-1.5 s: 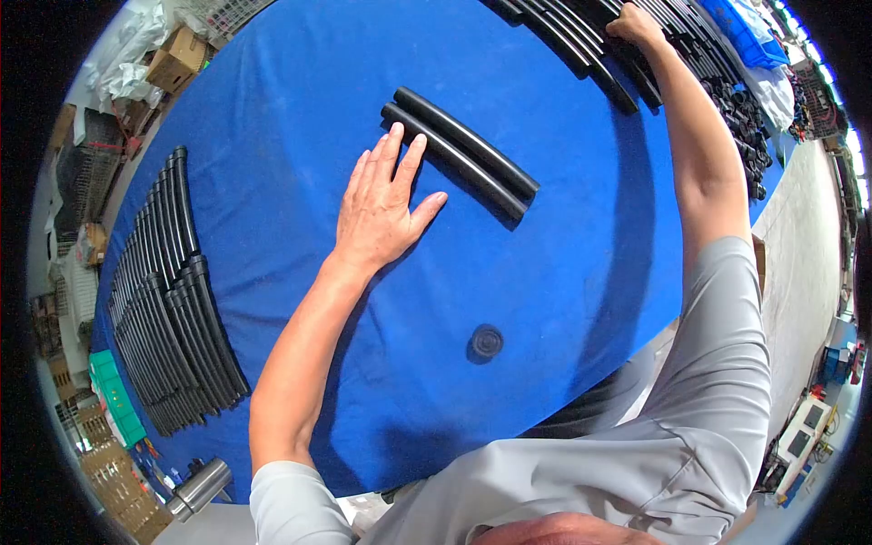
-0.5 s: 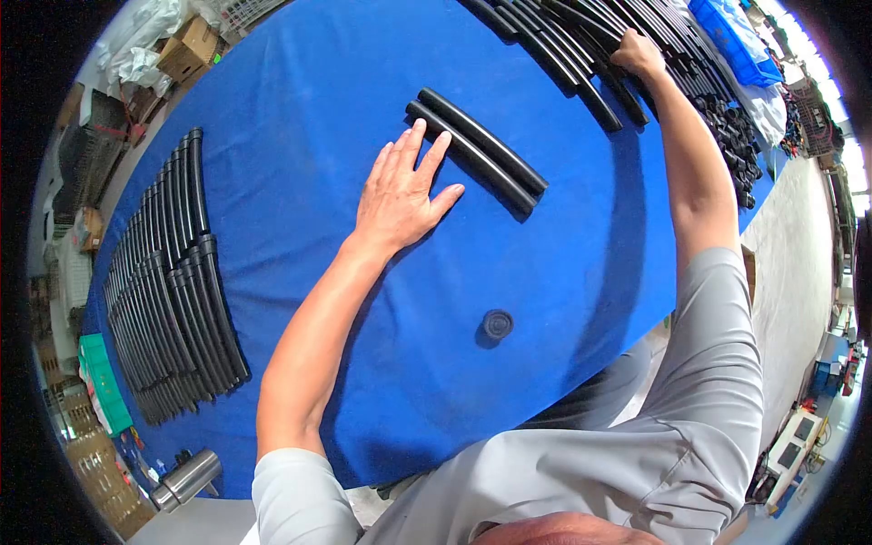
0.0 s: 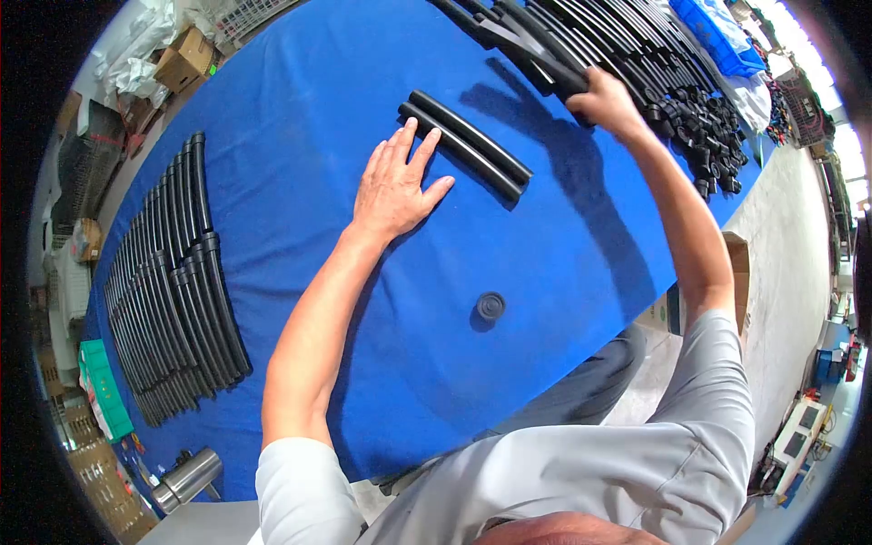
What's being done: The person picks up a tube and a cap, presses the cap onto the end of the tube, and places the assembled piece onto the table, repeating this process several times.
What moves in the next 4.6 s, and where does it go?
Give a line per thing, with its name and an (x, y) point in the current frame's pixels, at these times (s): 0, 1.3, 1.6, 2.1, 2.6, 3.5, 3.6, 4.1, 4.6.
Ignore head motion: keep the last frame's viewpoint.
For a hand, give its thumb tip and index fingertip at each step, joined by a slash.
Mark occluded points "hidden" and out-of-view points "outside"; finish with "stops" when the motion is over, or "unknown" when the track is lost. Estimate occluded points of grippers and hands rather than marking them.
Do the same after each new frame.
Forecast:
bunch of black tubes: (534, 54) (521, 91) (536, 106) stops
black plastic tube: hidden (463, 18) (463, 18) (463, 27) (482, 49) (523, 114) stops
right hand: (570, 100)/(583, 89) (543, 123)/(570, 118) (542, 115)/(566, 110) (465, 33)/(474, 34) (488, 56)/(511, 56) (514, 25)/(514, 22) (498, 19)/(507, 22) (471, 5)/(477, 6) outside

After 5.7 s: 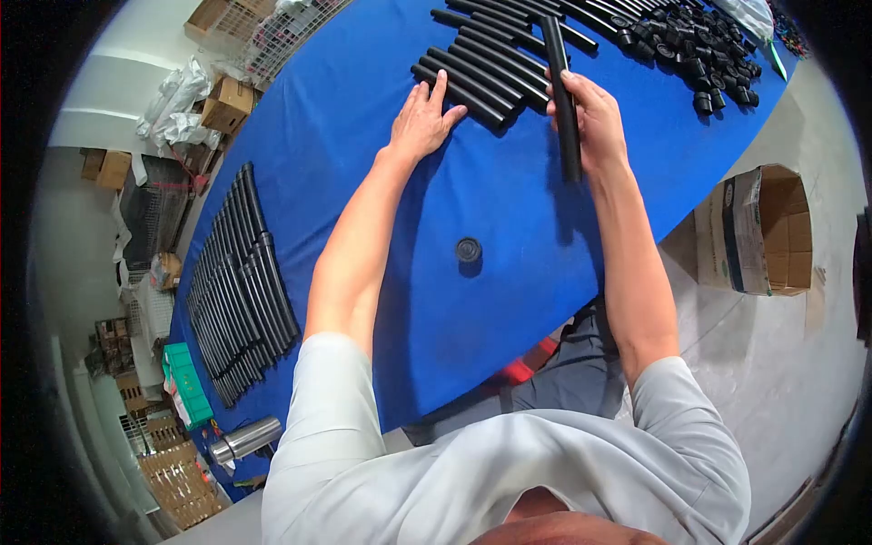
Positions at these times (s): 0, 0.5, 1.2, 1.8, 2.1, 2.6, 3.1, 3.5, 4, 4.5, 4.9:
black plastic cap: (469, 251) (469, 251) (380, 279) (447, 257) (466, 248) (466, 241) stops
black plastic tube: (561, 99) (480, 150) (484, 154) (501, 158) (452, 157) (389, 249) (370, 323) (382, 358) (388, 381) (390, 393) (382, 366)
left hand: (465, 110)/(437, 71) (468, 243)/(447, 202) (352, 281)/(385, 268) (460, 266)/(437, 244) (480, 256)/(460, 228) (371, 241)/(380, 217) (327, 341)/(351, 322) (351, 385)/(360, 368) (383, 413)/(398, 404) (368, 410)/(379, 396) (352, 407)/(351, 392)
right hand: (565, 74)/(547, 80) (478, 161)/(491, 144) (483, 157)/(499, 130) (511, 169)/(527, 157) (470, 182)/(480, 169) (427, 259)/(428, 244) (376, 348)/(352, 322) (385, 366)/(363, 334) (394, 389)/(374, 361) (396, 405)/(372, 381) (390, 369)/(374, 351)

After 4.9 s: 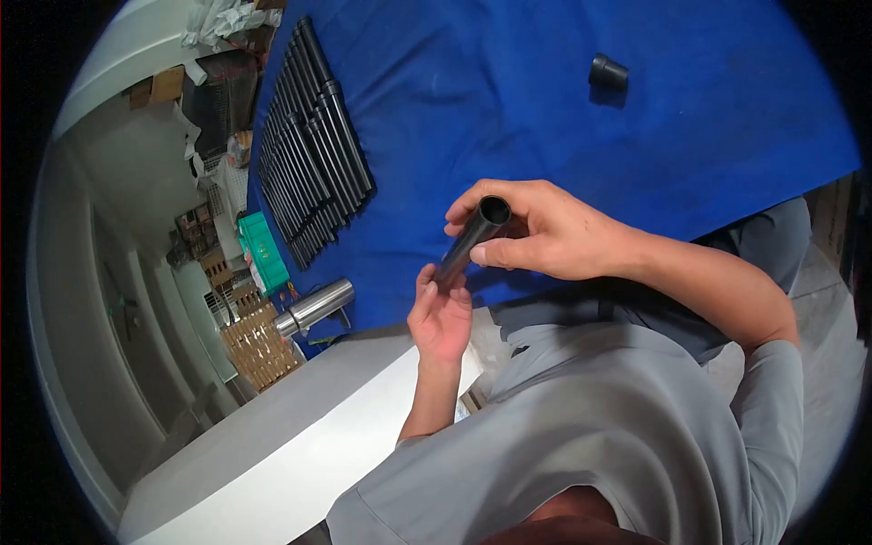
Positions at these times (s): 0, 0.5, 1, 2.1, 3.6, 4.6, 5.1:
black plastic tube: (470, 240) (457, 226) (448, 237) (483, 263) (476, 245) (477, 224) (484, 244)
left hand: (427, 285)/(428, 265) (396, 283)/(411, 259) (474, 262)/(457, 230) (493, 302)/(488, 255) (435, 278)/(469, 247) (495, 271)/(449, 234) (499, 293)/(485, 263)
right hand: (480, 255)/(459, 223) (481, 228)/(468, 207) (487, 251)/(479, 211) (492, 290)/(475, 265) (477, 271)/(467, 233) (481, 221)/(517, 203) (484, 272)/(489, 246)

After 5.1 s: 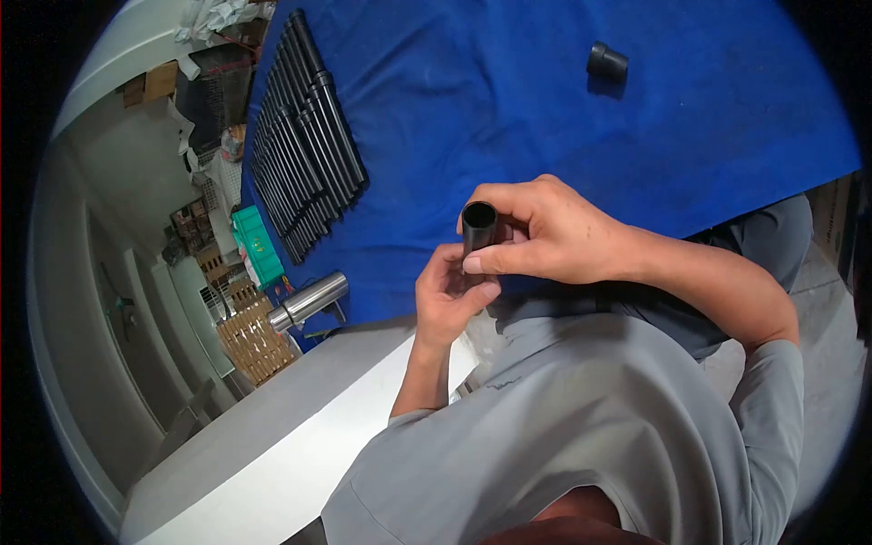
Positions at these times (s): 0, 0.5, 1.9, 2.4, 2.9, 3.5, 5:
black plastic cap: (608, 63) (608, 63) hidden (557, 4) (559, 11) (561, 15) (555, 29)
black plastic tube: (477, 237) (485, 249) (422, 43) (427, 40) (419, 43) (423, 45) (429, 39)
left hand: (492, 287)/(478, 256) (484, 276)/(471, 244) (425, 32)/(424, 20) (449, 29)/(426, 13) (455, 28)/(427, 13) (456, 29)/(434, 22) (458, 18)/(456, 24)
right hand: (476, 266)/(481, 240) (481, 278)/(490, 240) (612, 51)/(611, 35) (542, 8)/outside (535, 32)/(528, 7) (531, 38)/(526, 6) outside

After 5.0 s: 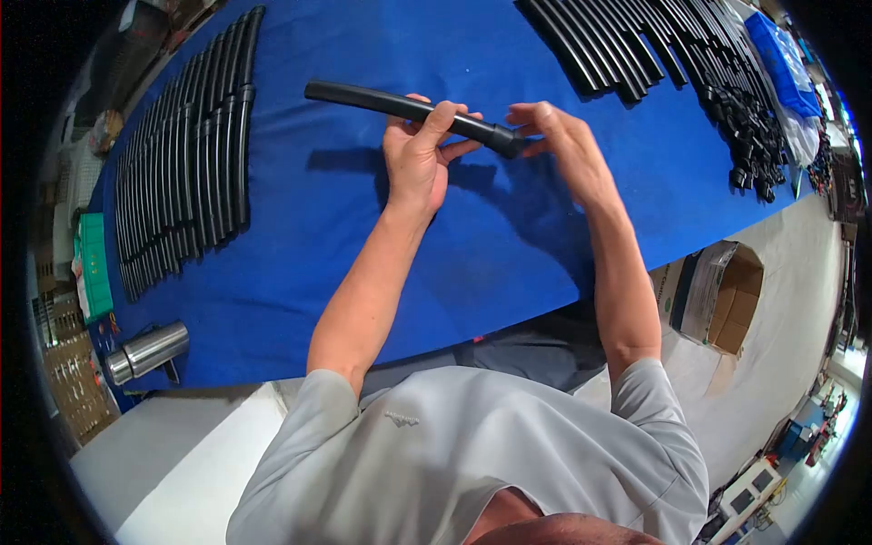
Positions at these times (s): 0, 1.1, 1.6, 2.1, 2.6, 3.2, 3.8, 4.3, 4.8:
black plastic tube: (406, 108) (430, 114) (419, 111) (421, 110) (414, 110) (420, 112) (435, 117) stops
left hand: (444, 103)/(432, 105) (413, 105)/(419, 96) (413, 98)/(416, 98) (416, 95)/(418, 99) (415, 95)/(418, 98) (411, 97)/(423, 104) (406, 99)/(416, 97) stops
right hand: (537, 106)/(512, 109) (487, 156)/(498, 150) (576, 93)/(551, 88) (487, 152)/(499, 136) (487, 151)/(494, 128) (486, 150)/(491, 131) (489, 158)/(503, 132) (488, 157)/(503, 146) (492, 158)/(506, 144)

